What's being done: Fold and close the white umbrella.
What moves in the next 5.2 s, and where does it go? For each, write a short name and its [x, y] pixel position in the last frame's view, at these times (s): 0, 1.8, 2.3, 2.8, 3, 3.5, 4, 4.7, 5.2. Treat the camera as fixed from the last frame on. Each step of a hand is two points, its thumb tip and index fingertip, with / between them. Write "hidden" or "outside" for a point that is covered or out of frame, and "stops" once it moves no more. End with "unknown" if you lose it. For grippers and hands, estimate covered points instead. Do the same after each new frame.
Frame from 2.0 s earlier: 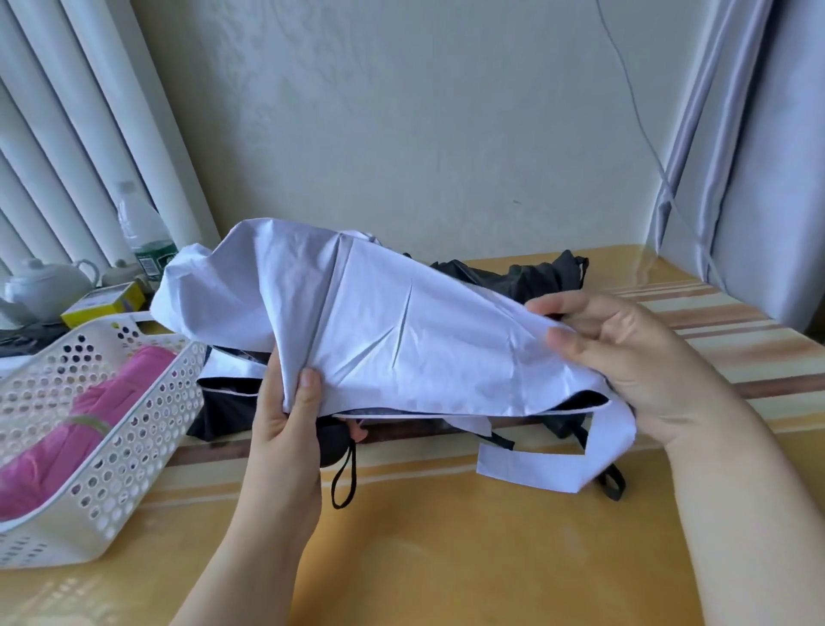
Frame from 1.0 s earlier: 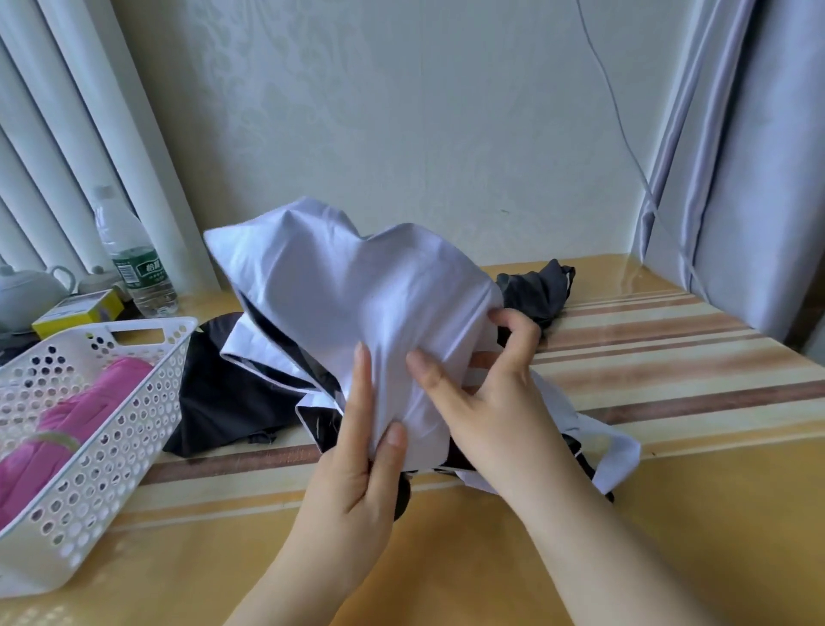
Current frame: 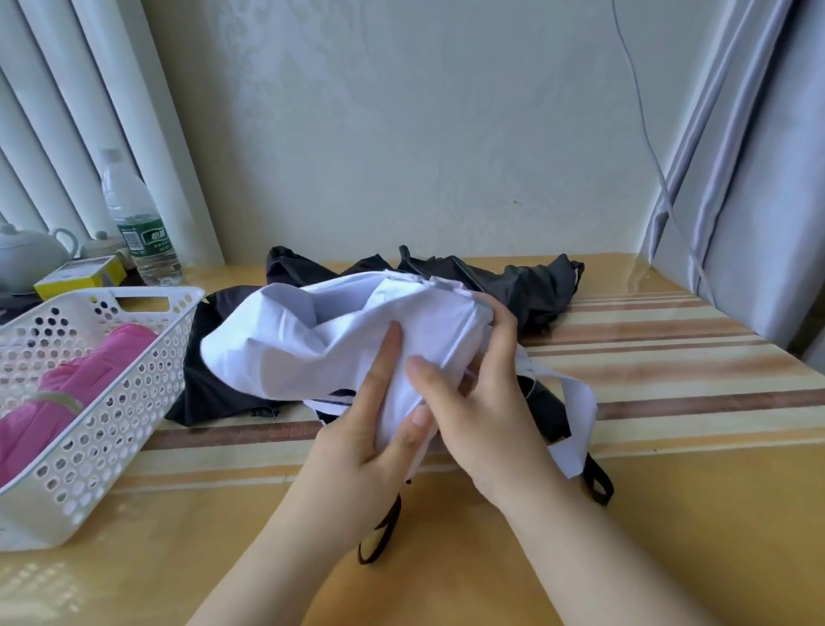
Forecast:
white folding umbrella: [400, 355] [426, 386] [394, 346] [406, 343] [409, 337] [405, 344] [414, 356] [446, 367] [438, 360]
left hand: [433, 404]/[393, 319] [419, 390]/[399, 346] unknown
right hand: [406, 354]/[451, 290] [436, 386]/[475, 396] [403, 366]/[423, 360] [423, 370]/[436, 361] [417, 370]/[437, 362] [401, 361]/[425, 357] [484, 317]/[497, 266] [505, 312]/[514, 307] [497, 323]/[489, 316]

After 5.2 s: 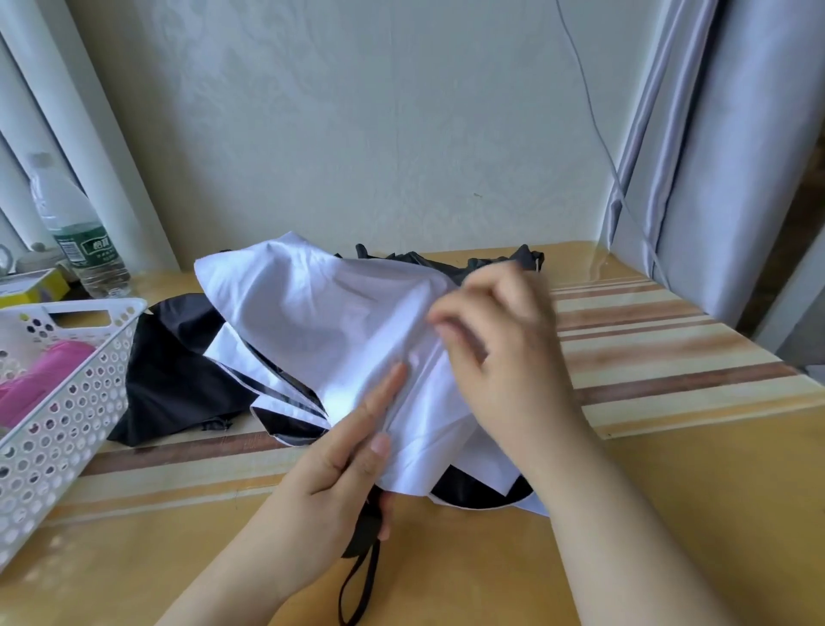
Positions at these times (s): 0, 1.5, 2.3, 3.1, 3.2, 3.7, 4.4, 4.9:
white folding umbrella: [380, 361] [285, 327] [286, 319] [300, 327] [297, 327] [299, 329] [310, 332] [303, 340]
left hand: [394, 439]/[421, 360] [265, 376]/[259, 303] [272, 373]/[247, 305] [281, 375]/[251, 314] [279, 373]/[247, 312] [301, 375]/[269, 312] [286, 376]/[263, 320] [270, 372]/[263, 320]
right hand: [441, 320]/[434, 313] [427, 380]/[416, 339] [454, 345]/[444, 255] [511, 335]/[495, 255] [509, 371]/[481, 270] [327, 399]/[318, 403] [450, 340]/[475, 300] [461, 394]/[443, 330]

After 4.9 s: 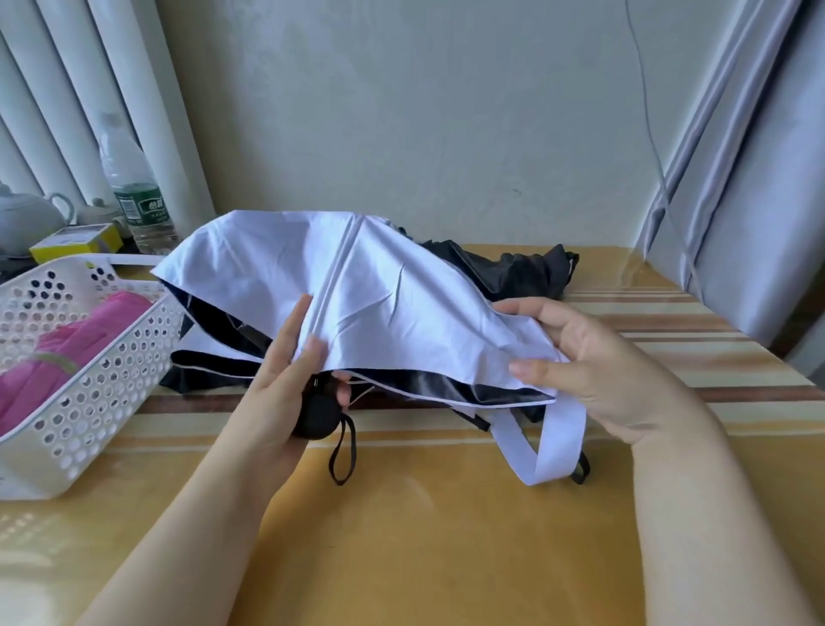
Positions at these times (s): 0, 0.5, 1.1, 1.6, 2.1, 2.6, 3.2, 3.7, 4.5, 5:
white folding umbrella: [355, 310] [357, 312] [366, 309] [352, 300] [351, 291] [352, 299] [397, 280] [375, 277] [368, 330] [357, 319]
left hand: [322, 336]/[316, 288] [334, 337]/[336, 297] [327, 336]/[323, 283] [313, 330]/[311, 278] [319, 340]/[321, 287] [326, 348]/[333, 296] [437, 387]/[466, 321] [419, 356]/[380, 407] [388, 372]/[366, 392] [351, 388]/[337, 374]
right hand: [497, 377]/[486, 315] [498, 339]/[481, 325] [492, 342]/[483, 350] [520, 352]/[508, 365] [546, 366]/[544, 256] [540, 340]/[547, 291] [435, 242]/[450, 252] [430, 253]/[440, 249] [350, 191]/[381, 139] [452, 286]/[446, 266]

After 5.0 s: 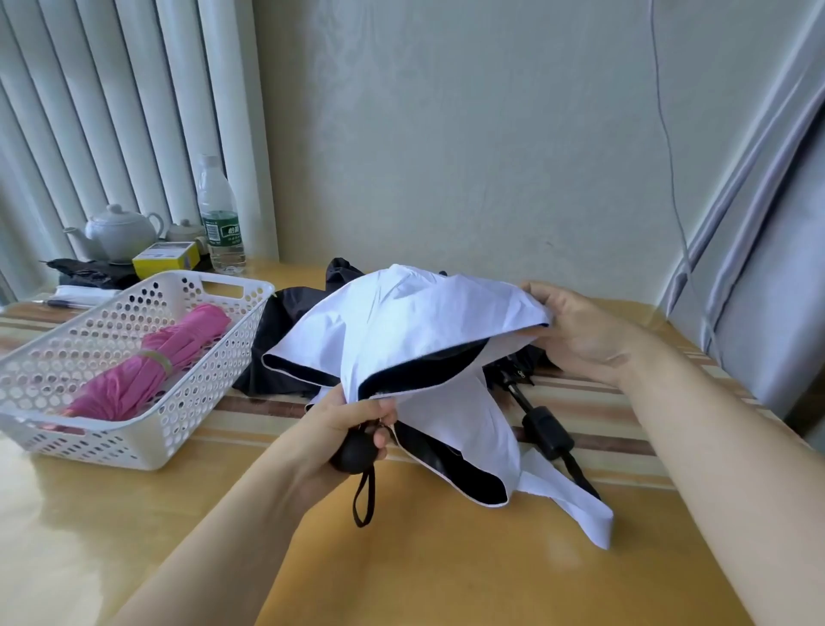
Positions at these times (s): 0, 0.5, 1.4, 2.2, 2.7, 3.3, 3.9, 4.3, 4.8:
white folding umbrella: [412, 355] [421, 358] [393, 325] [377, 350] [361, 357] [371, 357] [357, 356] [366, 356] [365, 360]
left hand: [406, 411]/[391, 398] [391, 394]/[392, 380] [381, 356]/[377, 354] [407, 394]/[388, 366] [379, 398]/[374, 380] [368, 403]/[363, 381] [342, 399]/[342, 371] [350, 405]/[355, 374] [355, 408]/[352, 380]
right hand: [492, 337]/[487, 318] [506, 299]/[504, 303] [411, 402]/[417, 411] [416, 387]/[390, 378] [372, 382]/[343, 359] [449, 351]/[475, 367] [562, 364]/[542, 314] [492, 348]/[482, 326] [572, 352]/[564, 344]

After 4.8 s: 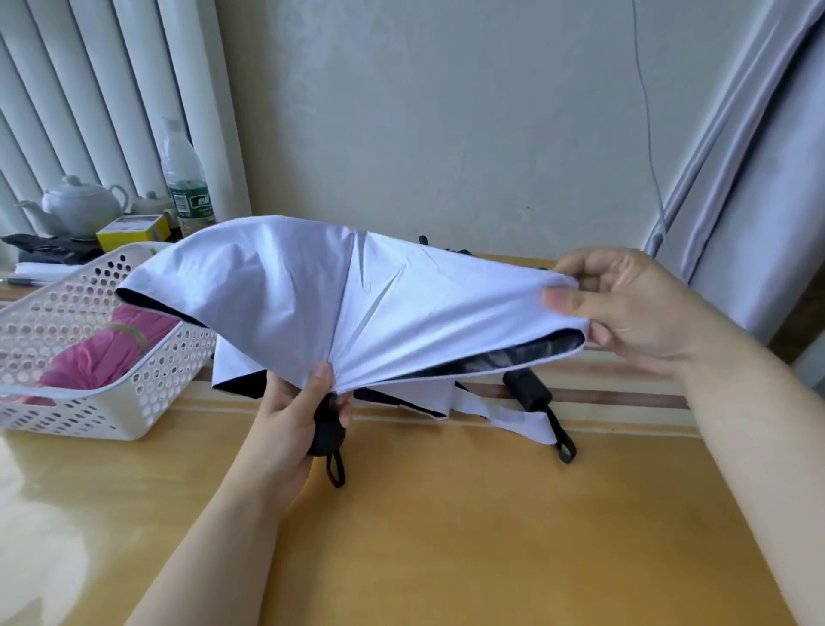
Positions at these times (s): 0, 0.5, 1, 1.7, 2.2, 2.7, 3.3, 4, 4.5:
white folding umbrella: [342, 316] [376, 328] [382, 333] [383, 334] [372, 333] [374, 330] [381, 334] [392, 339] [402, 303]
left hand: [334, 366]/[330, 339] [360, 385]/[363, 371] [366, 385]/[371, 416] [368, 387]/[371, 430] [374, 384]/[369, 430] [358, 376]/[359, 430] [369, 387]/[362, 430] [388, 411]/[378, 427] [403, 372]/[387, 359]
right hand: [546, 298]/[538, 290] [421, 261]/[443, 270] [406, 262]/[404, 244] [419, 247]/[423, 262] [411, 260]/[434, 263] [434, 312]/[420, 281] [438, 280]/[460, 276] [389, 255]/[426, 235] [412, 254]/[443, 234]

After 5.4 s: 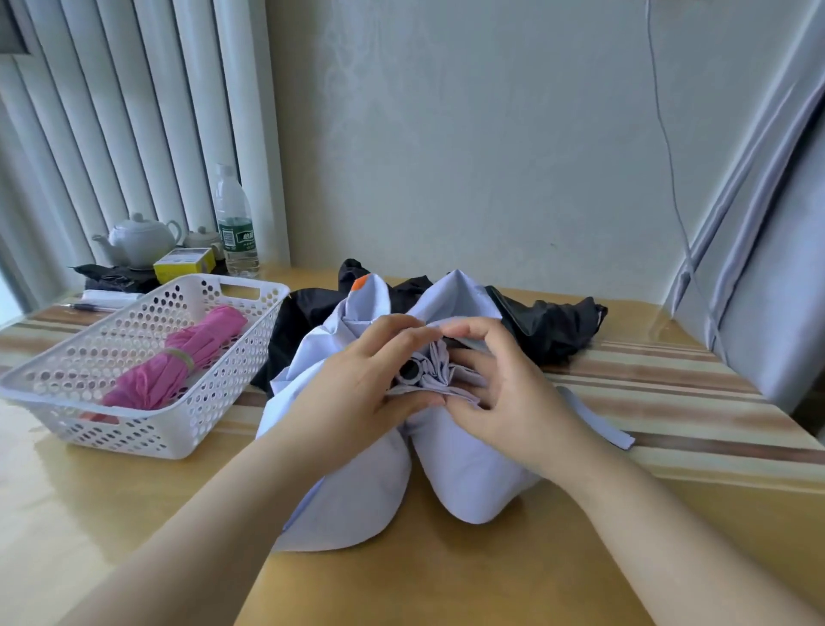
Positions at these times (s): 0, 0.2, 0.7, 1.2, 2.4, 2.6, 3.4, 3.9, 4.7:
white folding umbrella: [419, 400] [431, 409] [444, 427] [444, 440] [450, 447] [447, 447] [440, 442] stops
left hand: [447, 393]/[444, 327] [457, 404]/[451, 349] [467, 417]/[445, 393] [463, 449]/[450, 393] [458, 458]/[458, 418] [457, 469]/[437, 409] [458, 455]/[408, 408] [458, 448]/[416, 377] [460, 468]/[407, 403]
right hand: [435, 398]/[437, 340] [477, 402]/[467, 381] [470, 420]/[474, 415] [467, 390]/[473, 391] [473, 372]/[469, 355] [448, 378]/[439, 383] [496, 376]/[500, 384] [455, 379]/[441, 348] [476, 378]/[447, 315]

